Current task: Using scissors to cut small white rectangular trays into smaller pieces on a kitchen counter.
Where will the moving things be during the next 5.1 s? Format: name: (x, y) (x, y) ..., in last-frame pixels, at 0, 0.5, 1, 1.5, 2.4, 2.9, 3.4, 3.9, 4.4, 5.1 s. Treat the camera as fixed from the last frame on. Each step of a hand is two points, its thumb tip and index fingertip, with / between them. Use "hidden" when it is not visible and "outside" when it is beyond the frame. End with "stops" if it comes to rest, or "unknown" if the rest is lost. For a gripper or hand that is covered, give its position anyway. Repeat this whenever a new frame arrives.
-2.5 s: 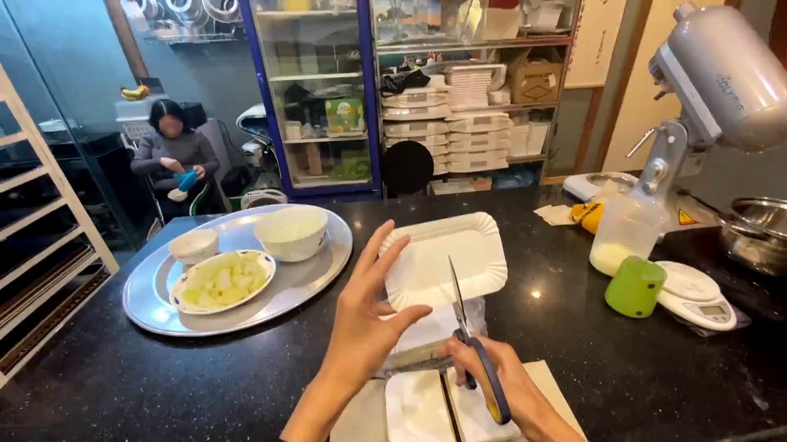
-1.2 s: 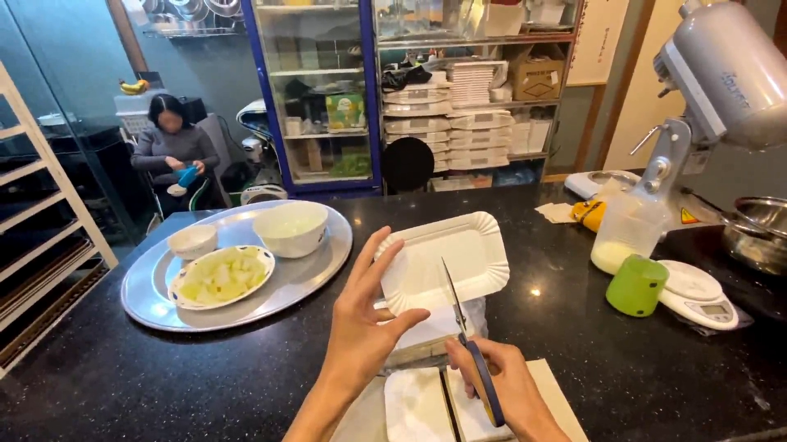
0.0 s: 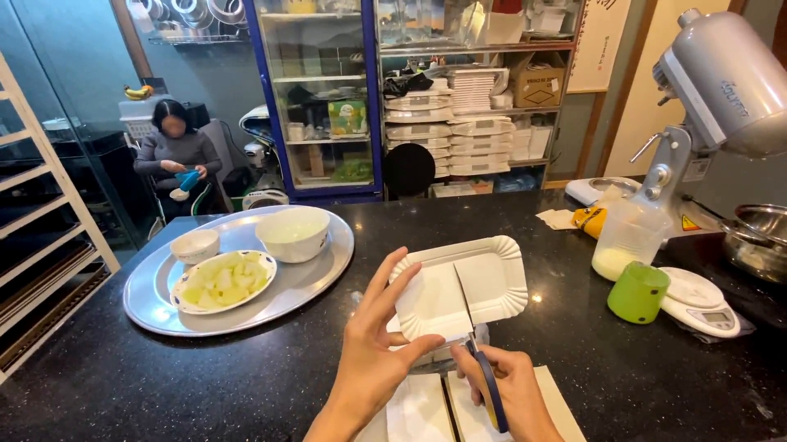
scissors with blue and yellow handles: (473, 346) (476, 360) (474, 362) (481, 381) (516, 342) (507, 355) (529, 345) (521, 348) (521, 349) (536, 330)
white paper tray: (459, 289) (462, 300) (458, 303) (439, 338) (419, 409) stops
white paper tray: (427, 324) (427, 324) (427, 324) (427, 324) (427, 324) (427, 324) (427, 324) (422, 323) (422, 323) (399, 296)
half of a white paper tray: hidden hidden hidden (501, 333) (481, 386) (482, 386) (474, 407) stops
left hand: (440, 340)/(423, 266) (441, 355)/(425, 278) (440, 359)/(424, 284) (441, 389)/(419, 306) outside/(416, 367) (422, 427)/(409, 356) (421, 350)/(403, 304) (419, 347)/(399, 304) (417, 350)/(397, 306) (407, 327)/(378, 285)
right hand: (451, 342)/(464, 382) (447, 351)/(451, 373) (452, 358)/(453, 381) (457, 387)/(469, 425) (492, 348)/(488, 350) (487, 361)/(493, 372) (499, 352)/(505, 357) (493, 356)/(503, 359) (494, 356)/(502, 356) (513, 335)/(519, 333)

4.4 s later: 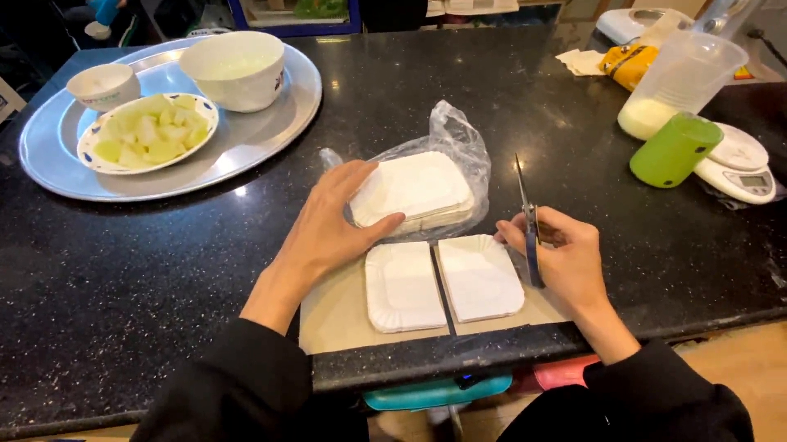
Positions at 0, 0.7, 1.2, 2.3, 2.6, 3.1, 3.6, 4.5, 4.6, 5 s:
scissors with blue and yellow handles: (530, 220) (554, 198) (462, 221) (464, 218) (464, 219) (463, 226) (469, 227) (476, 242) stops
white paper tray: (411, 188) (377, 146) (433, 17) (452, 113) (454, 111) (456, 120) (468, 141) (483, 168) (477, 166) (475, 189)
left hand: (402, 222)/(376, 167) (389, 193)/(348, 134) (430, 97)/outside (434, 185)/(423, 91) (434, 186)/(422, 92) (434, 195)/(415, 99) (440, 212)/(431, 117) (453, 242)/(439, 144) (452, 241)/(440, 146) (449, 265)/(437, 169)
right hand: (496, 227)/(504, 228) (524, 203)/(531, 201) (439, 231)/(416, 235) (445, 217)/(428, 248) (444, 216)/(444, 261) (435, 226)/(447, 266) (441, 222)/(449, 256) (447, 237)/(452, 259) (449, 238)/(448, 258) (446, 243)/(458, 268)

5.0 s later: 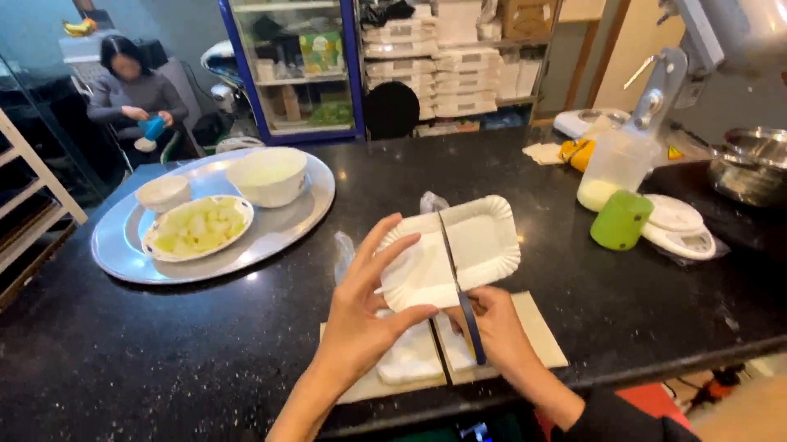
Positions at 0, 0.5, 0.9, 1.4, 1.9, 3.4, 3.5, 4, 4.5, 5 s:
scissors with blue and yellow handles: (462, 296) (453, 310) (536, 249) (500, 261) (497, 271) (516, 270) (516, 268) (514, 269) (513, 270) (535, 264)
white paper tray: (448, 254) (405, 267) (404, 320) (408, 336) (406, 338) stops
white paper tray: (412, 257) (412, 257) (412, 257) (412, 257) (412, 257) (412, 257) (412, 257) (413, 251) (409, 254) (383, 232)
half of a white paper tray: hidden (470, 290) (470, 290) (470, 297) (468, 340) stops
left hand: (435, 309)/(422, 242) (423, 308)/(400, 238) (422, 361)/(405, 287) (419, 371)/(410, 302) (421, 372)/(412, 300) (414, 317)/(403, 263) (403, 291)/(387, 245) (411, 286)/(383, 240) (410, 281)/(381, 241) (393, 262)/(347, 213)
right hand: (439, 300)/(451, 321) (432, 311)/(447, 354) (506, 244)/(509, 264) (478, 269)/(478, 271) (477, 274)/(488, 285) (497, 270)/(497, 290) (496, 272)/(497, 291) (494, 273)/(497, 282) (493, 275)/(497, 283) (514, 257)/(520, 256)

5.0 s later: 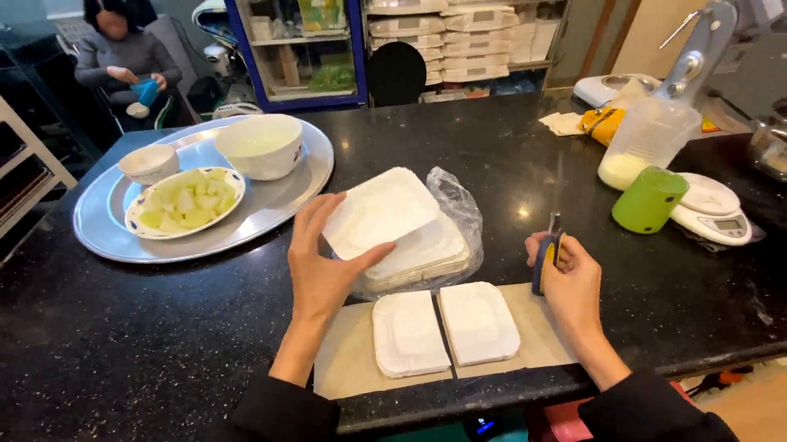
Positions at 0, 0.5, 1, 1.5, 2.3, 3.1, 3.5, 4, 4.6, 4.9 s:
scissors with blue and yellow handles: (550, 248) (484, 283) (453, 264) (454, 266) (453, 269) (454, 274) (458, 272) (463, 271) (460, 276) (460, 278)
white paper tray: (380, 214) (392, 121) (425, 170) (428, 185) (426, 191) (430, 191) (440, 196) (447, 209) (444, 220) (446, 223)
left hand: (393, 246)/(340, 189) (404, 173)/(364, 89) (425, 223)/(397, 137) (424, 240)/(397, 150) (422, 245)/(395, 158) (424, 249)/(392, 161) (430, 260)/(402, 168) (431, 268)/(419, 184) (431, 278)/(415, 198) (434, 283)/(415, 205)
right hand: (527, 240)/(533, 238) (453, 270)/(441, 296) (434, 266)/(428, 303) (435, 267)/(421, 289) (438, 266)/(429, 305) (435, 276)/(444, 312) (436, 277)/(431, 299) (441, 272)/(442, 304) (434, 273)/(443, 302) (435, 279)/(441, 302)

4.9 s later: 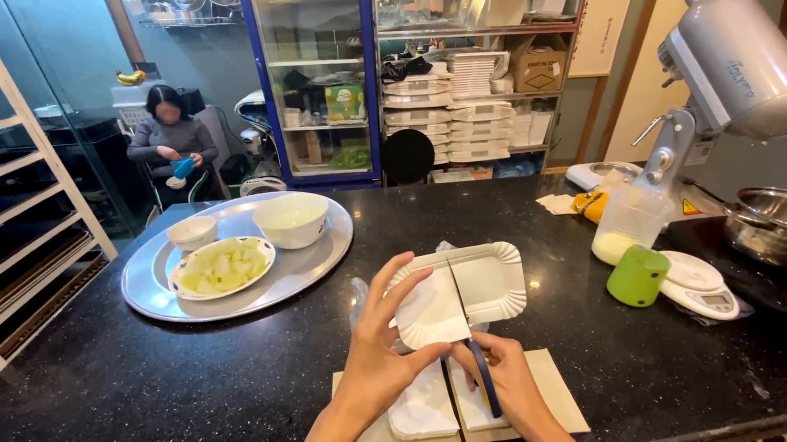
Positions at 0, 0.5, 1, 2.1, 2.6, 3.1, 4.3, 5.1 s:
scissors with blue and yellow handles: (471, 343) (476, 341) (474, 363) (518, 320) (508, 326) (533, 315) (528, 317) (517, 328)
white paper tray: (457, 292) (460, 287) (429, 308) (422, 391) stops
half of a white paper tray: hidden hidden (491, 311) (487, 370) (487, 385) stops
left hand: (449, 343)/(433, 277) (451, 345)/(438, 273) (445, 355)/(428, 277) (435, 427)/(425, 356) (438, 431)/(427, 355) (500, 421)/(481, 345) (467, 355)/(463, 309) (411, 323)/(397, 287)
right hand: (448, 342)/(454, 365) (451, 341)/(457, 357) (450, 356)/(457, 397) (492, 323)/(496, 332) (487, 332)/(489, 339) (510, 313)/(510, 324) (508, 320)/(513, 336) (498, 338)/(512, 345)

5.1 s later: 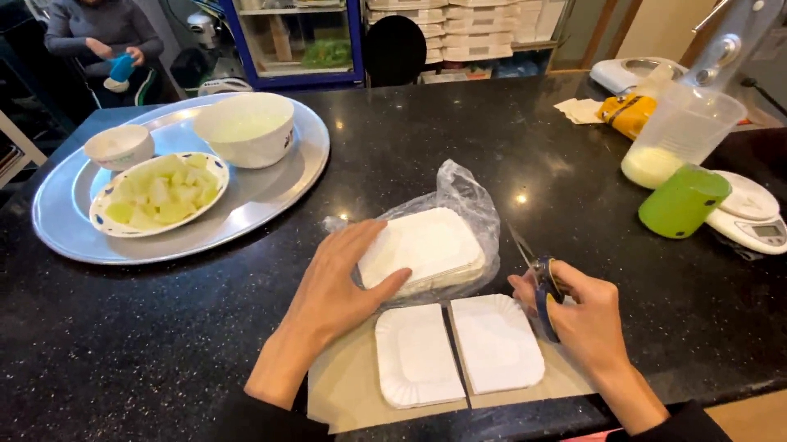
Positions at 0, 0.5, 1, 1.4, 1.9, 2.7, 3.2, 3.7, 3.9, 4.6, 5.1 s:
scissors with blue and yellow handles: (537, 274) (537, 274) (536, 274) (536, 275) (535, 275) (535, 276) (549, 265) (551, 265) (506, 273) (470, 294) (475, 292)
white paper tray: (421, 248) (420, 248) (420, 249) (420, 248) (420, 248) (416, 242) (409, 238) (425, 169) (438, 107) (456, 150) (452, 181)
left hand: (405, 273)/(385, 223) (406, 281)/(384, 225) (405, 279)/(388, 226) (407, 281)/(388, 226) (410, 278)/(386, 222) (409, 278)/(388, 227) (410, 282)/(386, 222) (423, 240)/(367, 154) (438, 200)/(380, 67) (438, 242)/(388, 82) (426, 268)/(401, 119)
right hand: (513, 286)/(529, 294) (513, 285)/(533, 298) (512, 287)/(537, 299) (512, 288)/(535, 298) (512, 289)/(532, 298) (512, 289)/(533, 298) (521, 273)/(529, 271) (522, 269)/(508, 262) (477, 287)/(455, 280) (450, 315)/(438, 324) (448, 299)/(440, 321)

